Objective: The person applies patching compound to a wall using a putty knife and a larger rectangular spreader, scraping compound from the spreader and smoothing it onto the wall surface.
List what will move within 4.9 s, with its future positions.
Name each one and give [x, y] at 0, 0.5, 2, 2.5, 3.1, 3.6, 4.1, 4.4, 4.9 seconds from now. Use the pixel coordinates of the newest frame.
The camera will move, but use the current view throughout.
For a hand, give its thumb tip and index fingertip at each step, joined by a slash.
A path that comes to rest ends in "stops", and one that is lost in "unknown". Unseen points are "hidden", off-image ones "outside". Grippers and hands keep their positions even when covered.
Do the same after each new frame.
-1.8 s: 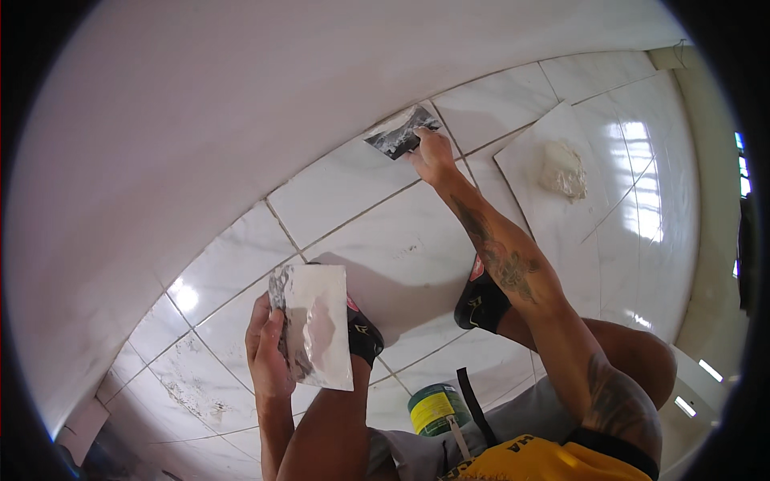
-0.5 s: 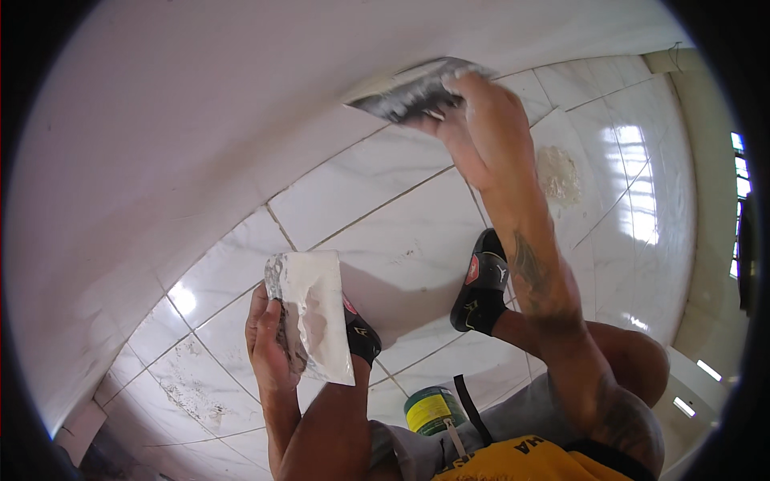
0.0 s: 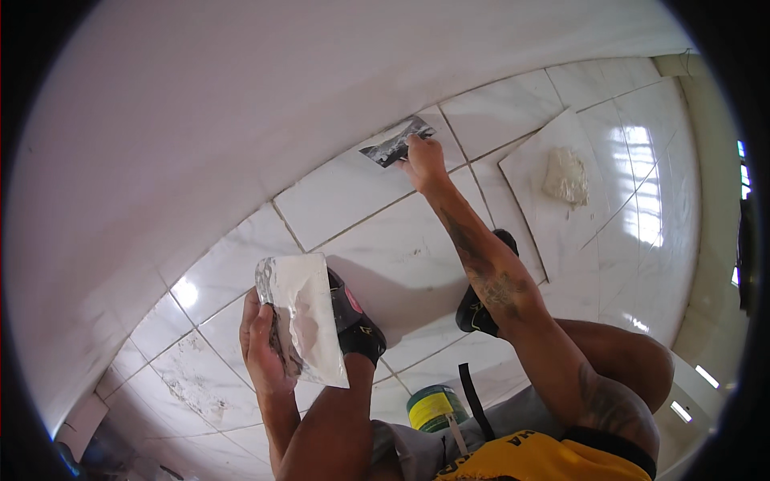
small dark metal putty knife: [396, 142] [381, 123] [437, 208] [547, 438] hidden hidden hidden hidden hidden
large plaster-coated rectangular spreader: [303, 319] [309, 321] [320, 253] [286, 359] hidden hidden hidden hidden hidden
left hand: [264, 308]/[269, 278] [269, 308]/[277, 278] [269, 250]/[278, 224] [185, 393]/[224, 294] unknown
right hand: [408, 135]/[399, 135] [395, 111]/[381, 110] [462, 252]/[436, 214] [566, 396]/[527, 480] unknown

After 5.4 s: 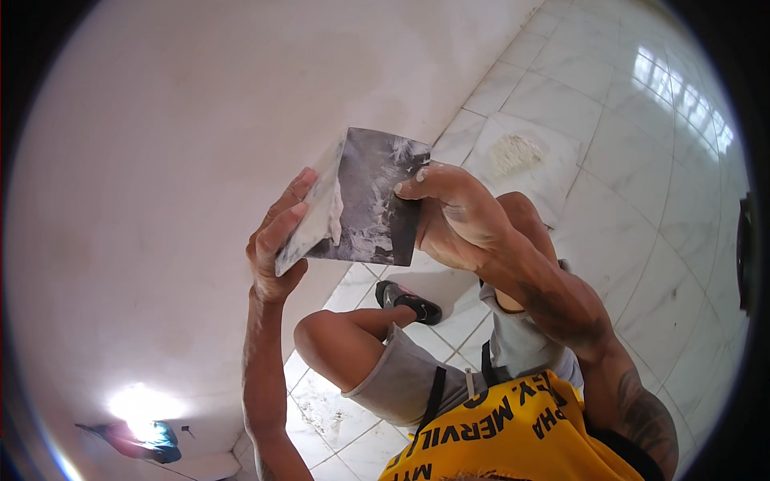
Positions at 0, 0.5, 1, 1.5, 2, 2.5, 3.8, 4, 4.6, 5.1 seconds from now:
small dark metal putty knife: [373, 198] [375, 198] [368, 198] [416, 143] [432, 182] [419, 176] [415, 180] [415, 191] [392, 177] [357, 158]
large plaster-coated rectangular spreader: [312, 210] [318, 206] [309, 212] [323, 237] [381, 264] [379, 262] [373, 256] stops
left hand: [302, 224]/[301, 204] [303, 225]/[315, 196] [303, 230]/[309, 207] [317, 249]/[308, 238] [372, 273]/[367, 264] [371, 271]/[366, 263] [365, 266]/[361, 259] stops
right hand: [405, 185]/[388, 177] [410, 183]/[387, 171] [401, 185]/[389, 177] [426, 130]/[422, 129] [433, 178]/[433, 179] [418, 172]/[417, 171] [416, 172]/[417, 173] [416, 184]/[418, 186] [393, 165]/[396, 168] [353, 139]/[356, 144]

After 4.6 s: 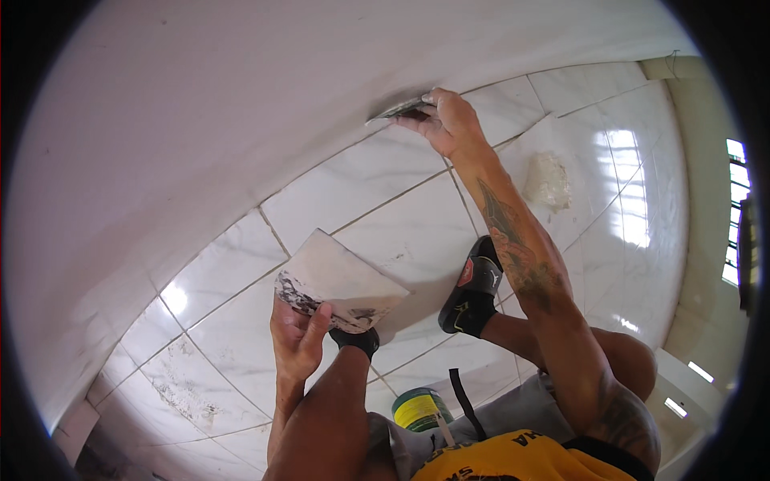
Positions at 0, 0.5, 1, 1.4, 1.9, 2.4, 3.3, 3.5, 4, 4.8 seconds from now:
small dark metal putty knife: [402, 108] [422, 57] [395, 158] [368, 147] [378, 79] [425, 141] [451, 36] [426, 114] [363, 143] [580, 56]
large plaster-coated rectangular spreader: [339, 283] [341, 284] [323, 281] [317, 282] [329, 290] [330, 290] [331, 295] [311, 303] [312, 302] [229, 423]
left hand: [324, 305]/[308, 273] [326, 306]/[308, 271] [310, 304]/[292, 271] [303, 306]/[284, 272] [314, 313]/[298, 281] [316, 311]/[297, 278] [316, 317]/[297, 283] [301, 325]/[281, 294] [300, 325]/[277, 294] [208, 467]/[175, 409]
right hand: [426, 95]/[415, 95] [468, 24]/[438, 29] [418, 153]/[405, 148] [380, 141]/[368, 137] [424, 50]/[401, 57] [447, 135]/[437, 131] [497, 15]/[473, 19] [458, 111]/[441, 102] [379, 129]/[371, 128] [647, 83]/[604, 41]

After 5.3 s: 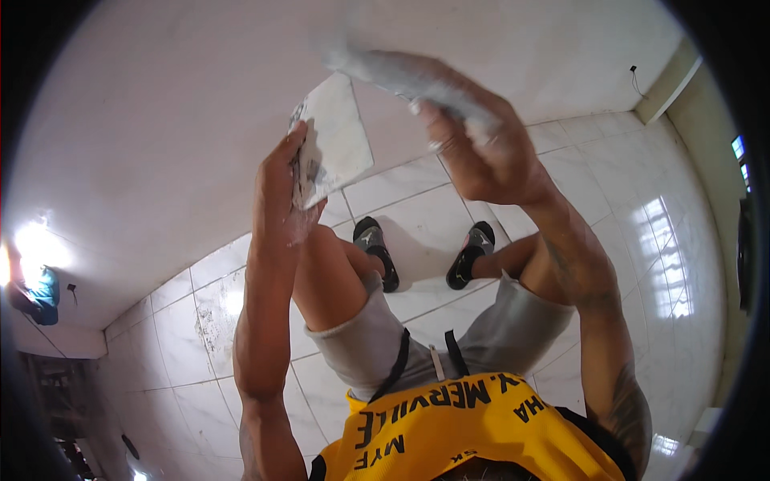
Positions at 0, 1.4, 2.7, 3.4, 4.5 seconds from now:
small dark metal putty knife: [403, 82] [544, 136] [554, 133] [555, 136] [547, 129]
large plaster-coated rectangular spreader: [330, 141] [337, 165] [453, 169] [453, 167] [450, 157]
left hand: [299, 131]/[315, 131] [321, 165]/[316, 153] [422, 153]/[431, 142] [420, 151]/[427, 138] [416, 145]/[424, 137]
right hand: [421, 121]/[395, 83] [550, 155]/[550, 145] [564, 150]/[565, 146] [566, 153]/[567, 148] [560, 145]/[558, 144]

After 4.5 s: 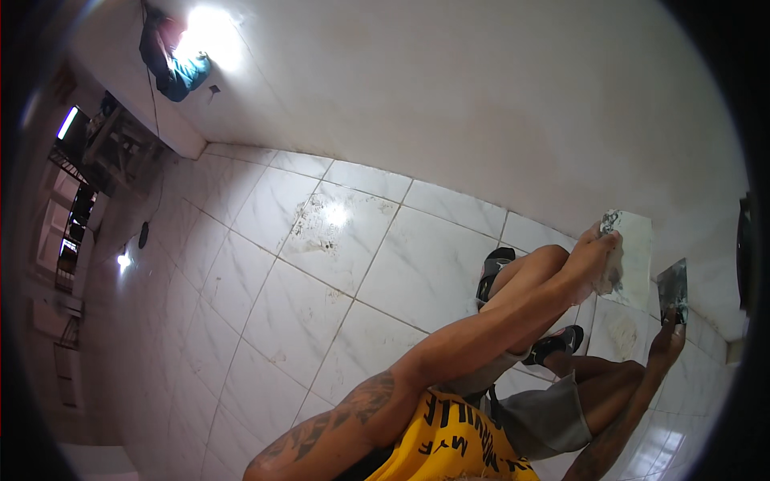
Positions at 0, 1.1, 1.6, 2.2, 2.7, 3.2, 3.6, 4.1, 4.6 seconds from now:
small dark metal putty knife: [673, 291] [674, 287] [681, 289] [688, 319] [684, 317] [680, 311] [691, 315] [589, 321] [322, 296]
large plaster-coated rectangular spreader: [626, 256] [615, 248] [599, 228] [601, 210] [597, 206] [608, 225] [617, 233] [603, 222] [603, 224]
left hand: [615, 230]/[620, 230] [606, 222]/[609, 224] [588, 246]/[594, 218] [598, 196]/[601, 204] [588, 210]/[596, 196] [594, 235]/[602, 206] [617, 217]/[615, 221] [605, 205]/[602, 205] [604, 208]/[607, 209]
right hand: [673, 308]/[670, 308] [675, 307]/[675, 293] [674, 308]/[679, 286] [672, 348]/[689, 324] [668, 346]/[687, 323] [665, 338]/[682, 314] [672, 345]/[699, 320] [369, 291]/[373, 239] [262, 378]/[267, 319]

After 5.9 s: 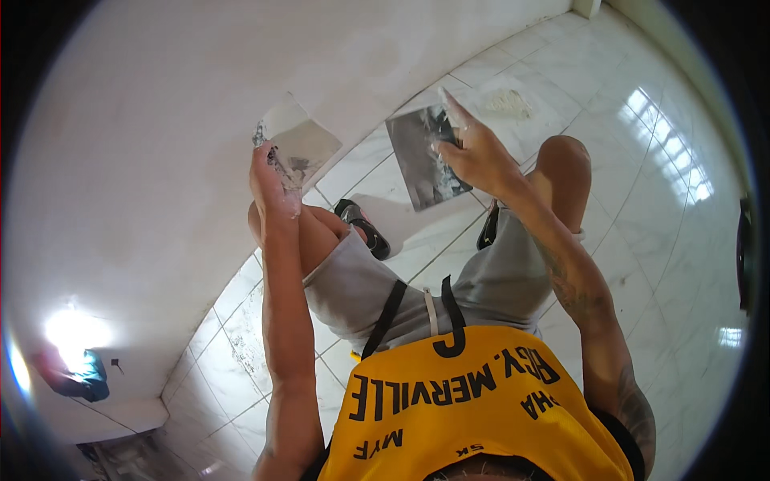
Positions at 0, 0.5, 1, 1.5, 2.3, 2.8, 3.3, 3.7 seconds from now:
small dark metal putty knife: [427, 156] [427, 146] [472, 97] [459, 119] [438, 97] [494, 86] [497, 82] [488, 71]
large plaster-coated rectangular spreader: [296, 142] [399, 71] [435, 48] [440, 129] [428, 107] [455, 71] [457, 62] [444, 43]
green can with yellow label: hidden hidden [452, 309] [445, 330] [473, 287] [490, 149] hidden hidden
left hand: [268, 138]/[279, 131] [358, 68]/[360, 60] [454, 282]/[448, 290] [459, 344]/[455, 346] [500, 280]/[491, 287] [396, 94]/[396, 93] unknown
right hand: [443, 136]/[440, 97] [433, 108]/[419, 110] [452, 64]/[455, 72] [466, 129]/[471, 130] [456, 99]/[455, 101] [479, 73]/[477, 73] [480, 66]/[476, 62] [477, 53]/[474, 49]

